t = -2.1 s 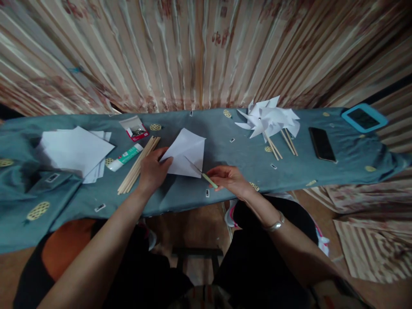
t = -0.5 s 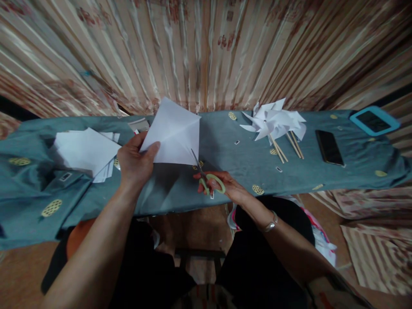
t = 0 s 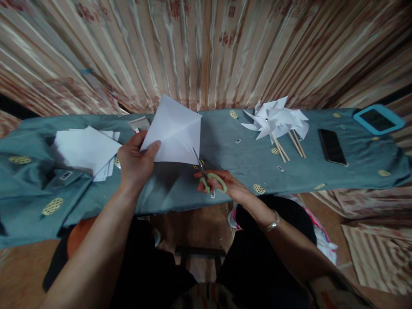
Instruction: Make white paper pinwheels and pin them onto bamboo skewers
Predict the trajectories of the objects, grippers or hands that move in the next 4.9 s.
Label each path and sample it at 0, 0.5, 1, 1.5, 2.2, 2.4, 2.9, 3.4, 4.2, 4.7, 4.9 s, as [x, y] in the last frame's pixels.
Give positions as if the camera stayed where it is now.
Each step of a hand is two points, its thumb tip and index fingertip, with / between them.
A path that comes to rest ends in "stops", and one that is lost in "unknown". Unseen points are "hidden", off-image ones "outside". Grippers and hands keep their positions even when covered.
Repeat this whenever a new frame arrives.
creased white paper square: [174, 132] [173, 134] [173, 134] [173, 136] [176, 137] [177, 137] [176, 137] [176, 138] [182, 143] stops
left hand: [159, 144]/[155, 133] [159, 143]/[156, 134] [159, 143]/[155, 134] [158, 143]/[154, 134] [161, 145]/[159, 137] [162, 146]/[159, 137] [162, 145]/[158, 136] [162, 146]/[157, 137] [168, 149]/[164, 141] stops
right hand: [209, 180]/[193, 177] [207, 183]/[194, 179] [203, 184]/[195, 179] stops

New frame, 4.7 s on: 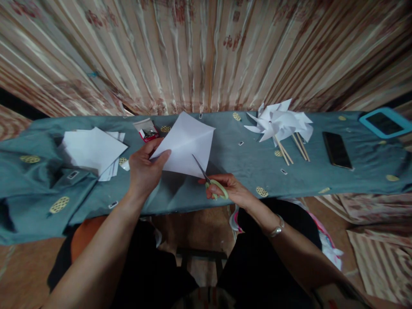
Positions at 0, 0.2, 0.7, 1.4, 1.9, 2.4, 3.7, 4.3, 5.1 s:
left hand: [171, 151]/[167, 141] [171, 151]/[167, 141] [169, 151]/[166, 142] [174, 154]/[169, 143] [176, 157]/[173, 148] stops
right hand: [208, 188]/[198, 185] [206, 188]/[198, 184] [205, 193]/[199, 186] [205, 189]/[202, 182] [204, 189]/[204, 188] [204, 191]/[202, 183] [204, 192]/[202, 183] stops

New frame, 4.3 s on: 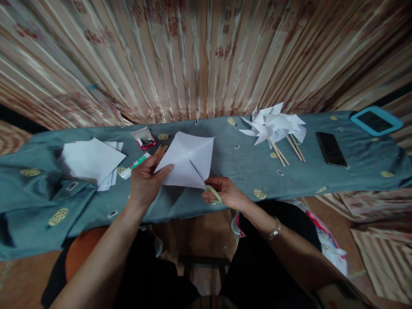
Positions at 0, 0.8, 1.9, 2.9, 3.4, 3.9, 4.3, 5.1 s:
creased white paper square: [187, 159] [188, 158] [198, 188] [180, 153] [160, 139] [153, 133] [160, 134] [163, 135]
green-handled scissors: [207, 185] [207, 185] [231, 171] [222, 149] [210, 158] [189, 190] stops
left hand: [175, 165]/[170, 156] [175, 165]/[170, 156] [186, 188]/[184, 176] [187, 169]/[181, 161] [171, 149]/[157, 136] [165, 146]/[157, 138] [169, 147]/[158, 142] [172, 149]/[160, 143]
right hand: [200, 198]/[198, 189] [199, 198]/[197, 188] [220, 180]/[219, 159] [203, 157]/[212, 151] [192, 160]/[197, 156] [179, 202]/[178, 196] stops

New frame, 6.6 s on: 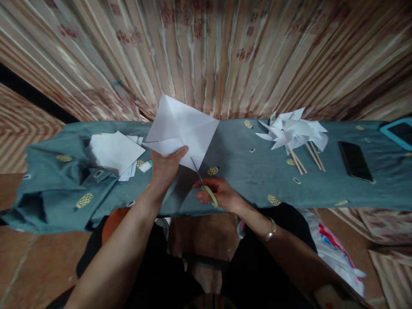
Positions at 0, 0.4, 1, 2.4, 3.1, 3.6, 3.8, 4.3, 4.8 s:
creased white paper square: [182, 134] [180, 132] [179, 133] [183, 136] [182, 138] [185, 140] [186, 140] [186, 139] [191, 142]
left hand: [189, 146]/[174, 137] [187, 145]/[174, 137] [185, 145]/[171, 135] [189, 149]/[178, 141] [189, 150]/[181, 144] [192, 152]/[185, 146] [193, 152]/[185, 145] [193, 152]/[186, 147] [195, 154]/[190, 151]

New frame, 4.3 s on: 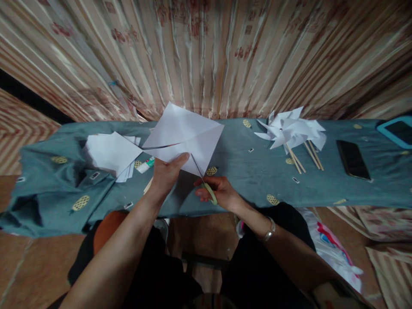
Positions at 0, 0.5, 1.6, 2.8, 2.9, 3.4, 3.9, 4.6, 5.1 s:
creased white paper square: [184, 139] [188, 143] [191, 144] [192, 144] [193, 144] [177, 139] [179, 146] [215, 173] [226, 159]
green-handled scissors: [204, 182] [205, 181] [206, 181] [206, 179] [208, 180] [205, 185] [238, 179] [246, 161] [262, 156]
left hand: [191, 153]/[184, 147] [193, 154]/[188, 151] [195, 156]/[187, 151] [196, 157]/[189, 152] [196, 157]/[189, 152] [184, 151]/[176, 144] [184, 158]/[175, 149] [211, 182]/[208, 181] [217, 179]/[211, 185]
right hand: [193, 194]/[195, 188] [194, 193]/[195, 186] [195, 191]/[197, 186] [195, 188]/[197, 187] [195, 189]/[198, 187] [195, 198]/[197, 194] [231, 186]/[226, 184] [238, 163]/[232, 163] [246, 163]/[247, 155]

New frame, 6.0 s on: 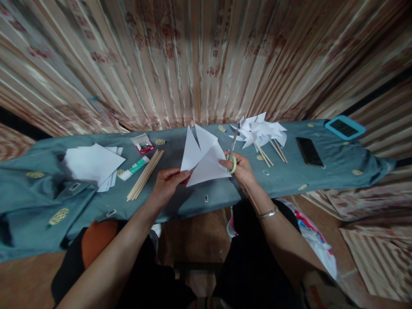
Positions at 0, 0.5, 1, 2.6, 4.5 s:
creased white paper square: [203, 157] [202, 158] [199, 159] hidden [163, 137]
green-handled scissors: [232, 155] [229, 157] [228, 158] [203, 164] [195, 180]
right hand: [219, 161]/[221, 157] [215, 164]/[219, 158] [214, 164]/[217, 158] [192, 165]/[192, 167] [187, 186]/[185, 187]

